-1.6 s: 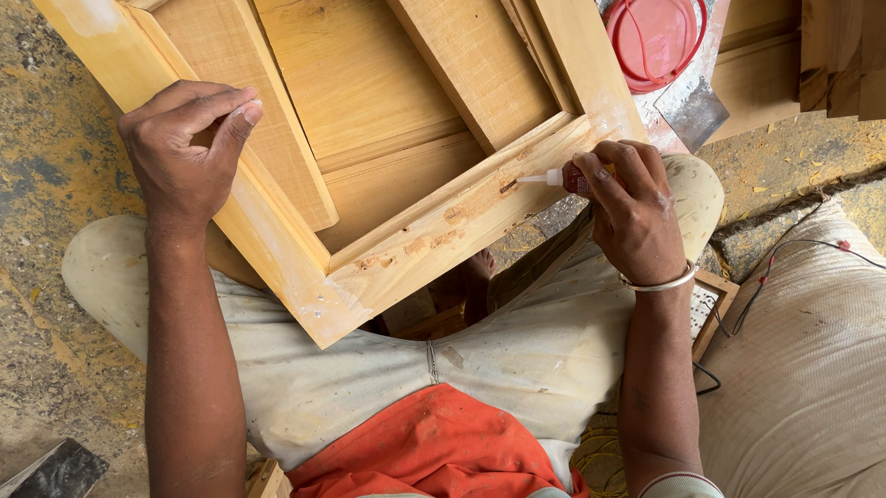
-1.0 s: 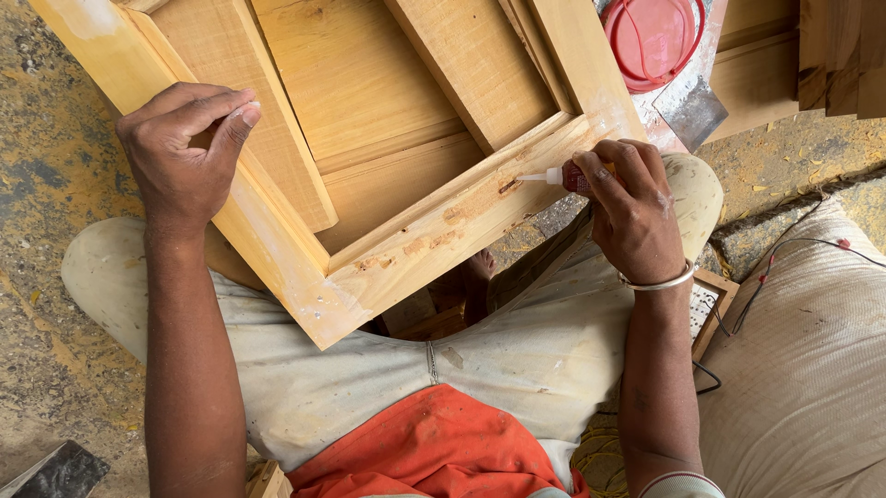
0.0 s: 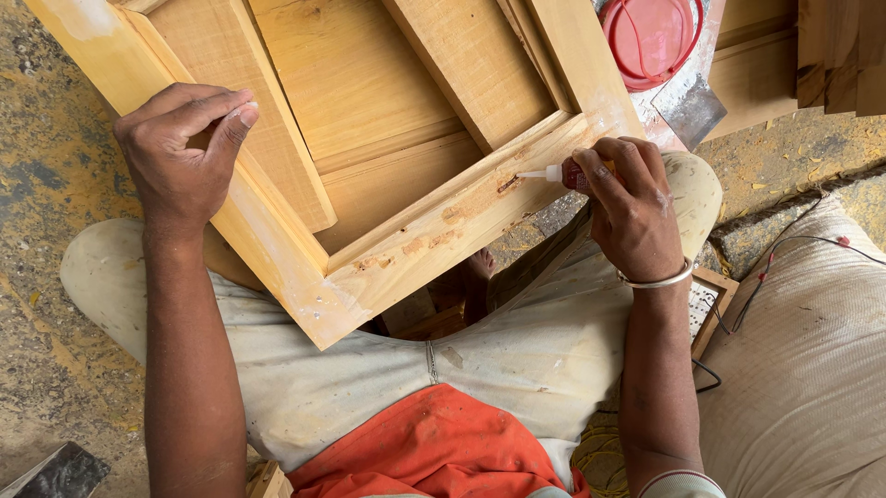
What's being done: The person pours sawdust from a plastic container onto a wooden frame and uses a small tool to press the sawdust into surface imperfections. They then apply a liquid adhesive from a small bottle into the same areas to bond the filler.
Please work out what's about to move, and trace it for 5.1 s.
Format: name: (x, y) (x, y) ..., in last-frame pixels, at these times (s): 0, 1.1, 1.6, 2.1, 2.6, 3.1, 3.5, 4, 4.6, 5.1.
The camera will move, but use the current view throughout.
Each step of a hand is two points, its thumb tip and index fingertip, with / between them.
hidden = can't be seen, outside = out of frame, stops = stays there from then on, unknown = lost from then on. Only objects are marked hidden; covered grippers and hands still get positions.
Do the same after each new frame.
small dark red glue bottle with white nozzle: (573, 173) (574, 173) (576, 172) (575, 171) (576, 171) (629, 164) (649, 226) (615, 218) (599, 210) (598, 209)
right hand: (593, 187)/(578, 152) (593, 186)/(578, 151) (599, 189)/(579, 150) (596, 187)/(580, 150) (596, 184)/(581, 150) (619, 193)/(628, 148) (632, 242)/(653, 208) (597, 233)/(618, 194) (591, 224)/(601, 189) (594, 219)/(602, 187)

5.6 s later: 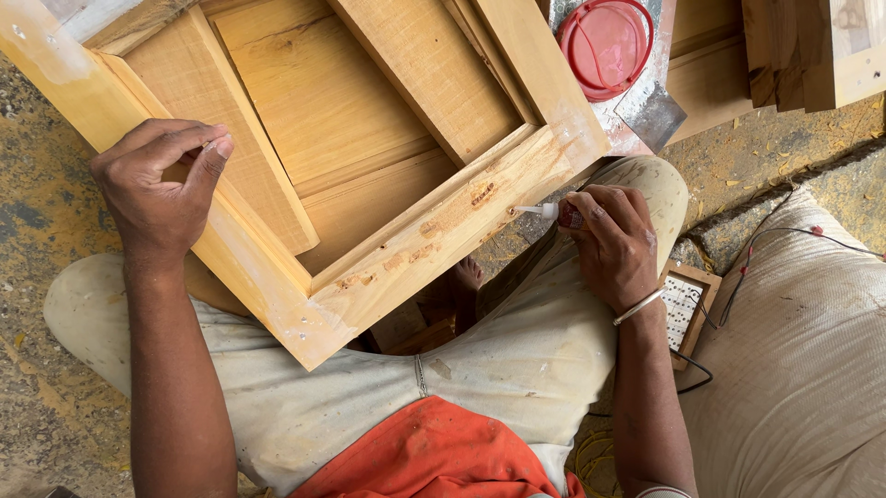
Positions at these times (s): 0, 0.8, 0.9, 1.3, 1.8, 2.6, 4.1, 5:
small dark red glue bottle with white nozzle: (568, 214) (587, 210) (594, 213) (529, 234) (488, 237) (460, 256) (456, 257) (465, 252)
right hand: (566, 223)/(570, 195) (569, 228)/(591, 191) (574, 234)/(593, 192) (518, 254)/(528, 212) (486, 253)/(487, 217) (479, 264)/(456, 235) (476, 266)/(451, 239) (481, 256)/(462, 232)

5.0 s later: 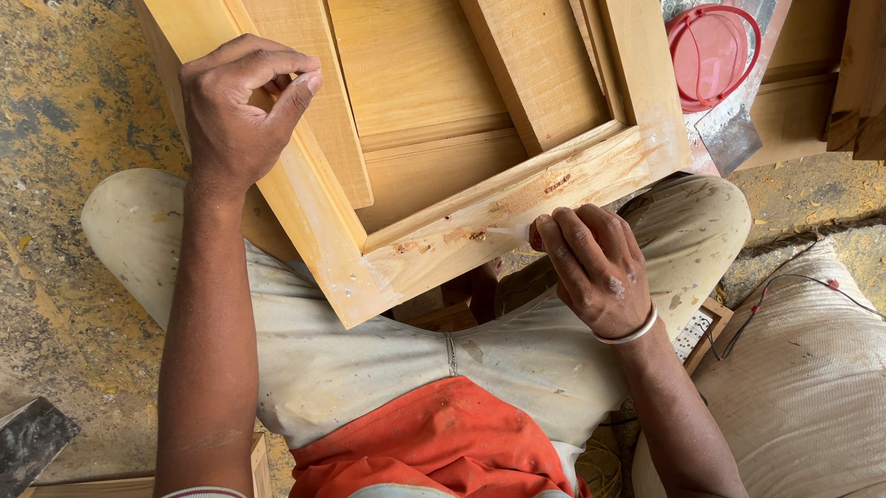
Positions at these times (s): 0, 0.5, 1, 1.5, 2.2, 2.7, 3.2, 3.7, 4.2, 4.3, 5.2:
small dark red glue bottle with white nozzle: (536, 237) (544, 239) (508, 244) (496, 244) (494, 246) (497, 245) (503, 240) (501, 241) (507, 238) (505, 238) (487, 246)
right hand: (549, 243)/(542, 215) (540, 254)/(548, 217) (521, 258)/(511, 223) (518, 258)/(499, 223) (516, 258)/(495, 228) (518, 253)/(500, 225) (525, 248)/(507, 223) (526, 251)/(504, 224) (523, 244)/(509, 220) (526, 247)/(507, 220) (512, 258)/(489, 225)

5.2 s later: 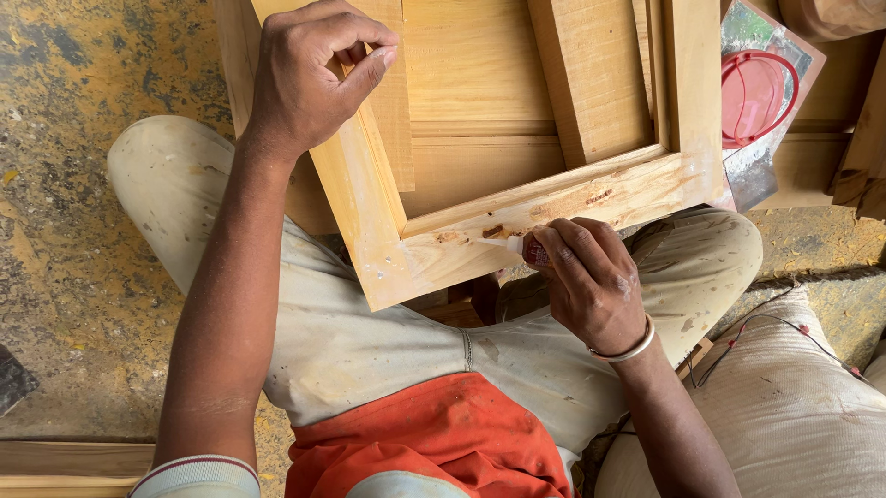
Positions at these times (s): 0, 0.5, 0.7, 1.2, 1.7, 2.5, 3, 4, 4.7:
small dark red glue bottle with white nozzle: (532, 248) (504, 245) (501, 245) (539, 254) (579, 267) (578, 267) (578, 266) (578, 271) (511, 259)
left hand: (386, 46)/(384, 50) (387, 43)/(385, 44) (388, 46)/(387, 43) (388, 37)/(379, 33) (393, 272)/(444, 242) (387, 274)/(433, 231) (401, 299)/(436, 244) (441, 310)/(446, 233) (341, 120)/(342, 100)
right hand: (551, 263)/(541, 227) (520, 258)/(511, 226) (518, 257)/(509, 224) (523, 279)/(536, 238) (569, 291)/(576, 253) (569, 291)/(576, 255) (569, 290)/(575, 255) (572, 297)/(578, 258) (510, 270)/(522, 235)

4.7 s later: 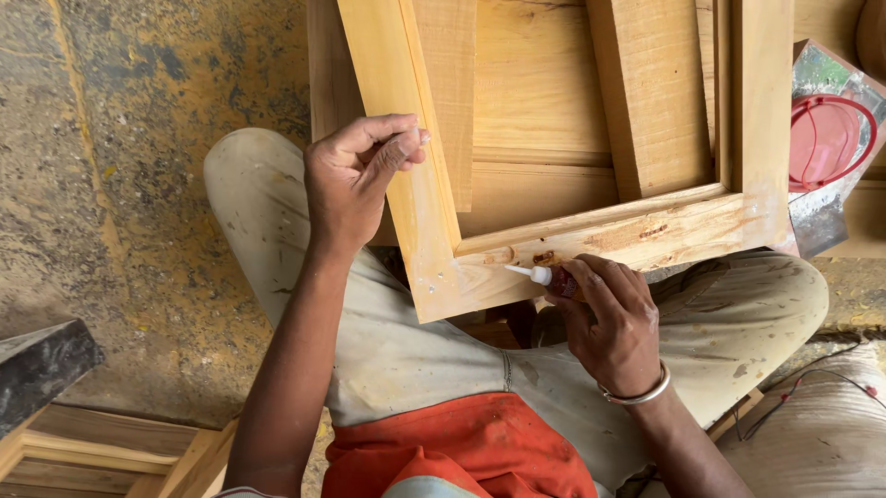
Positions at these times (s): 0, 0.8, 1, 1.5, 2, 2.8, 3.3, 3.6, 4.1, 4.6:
small dark red glue bottle with white nozzle: (558, 279) (552, 268) (549, 270) (552, 269) (548, 270) (595, 283) (589, 286) (593, 287) (598, 282) (602, 281)
small white bottle cap: (424, 136) (410, 124) (407, 122) (402, 119) (401, 119) (401, 118) (413, 125) (420, 123) stops
left hand: (413, 139)/(414, 122) (405, 121)/(412, 116) (402, 118)/(409, 113) (396, 118)/(399, 107) (389, 115)/(397, 105) (395, 118)/(385, 77) (404, 143)/(389, 94) (386, 120)/(382, 101) (469, 239)/(531, 244) (434, 246)/(491, 239)
right hand: (556, 291)/(570, 258) (552, 278)/(558, 251) (551, 279)/(556, 252) (557, 280)/(559, 251) (555, 280)/(557, 252) (579, 301)/(596, 264) (577, 306)/(592, 270) (579, 307)/(594, 272) (582, 304)/(598, 268) (586, 304)/(602, 269)

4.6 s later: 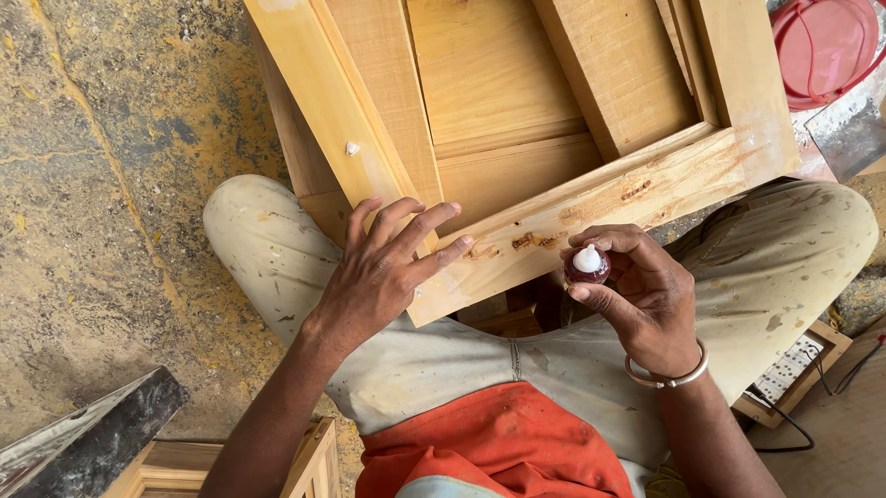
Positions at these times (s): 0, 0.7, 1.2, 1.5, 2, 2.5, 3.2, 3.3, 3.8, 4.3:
small dark red glue bottle with white nozzle: (587, 264) (583, 264) (585, 264) (580, 263) (585, 267) (590, 265) (595, 267) (598, 267) (609, 259) (612, 258)
left hand: (413, 261)/(466, 242) (405, 269)/(464, 244) (420, 261)/(484, 233) (429, 252)/(497, 237) (409, 271)/(479, 262) (439, 250)/(512, 240) (477, 258)/(471, 243) (482, 253)/(475, 248) (508, 226)/(502, 229) (502, 235)/(508, 224)
right hand: (573, 293)/(586, 251) (569, 292)/(582, 252) (569, 291)/(581, 253) (569, 292)/(582, 252) (571, 293)/(584, 255) (576, 292)/(589, 252) (580, 294)/(595, 252) (583, 294)/(599, 253) (592, 289)/(610, 246) (595, 286)/(611, 245)

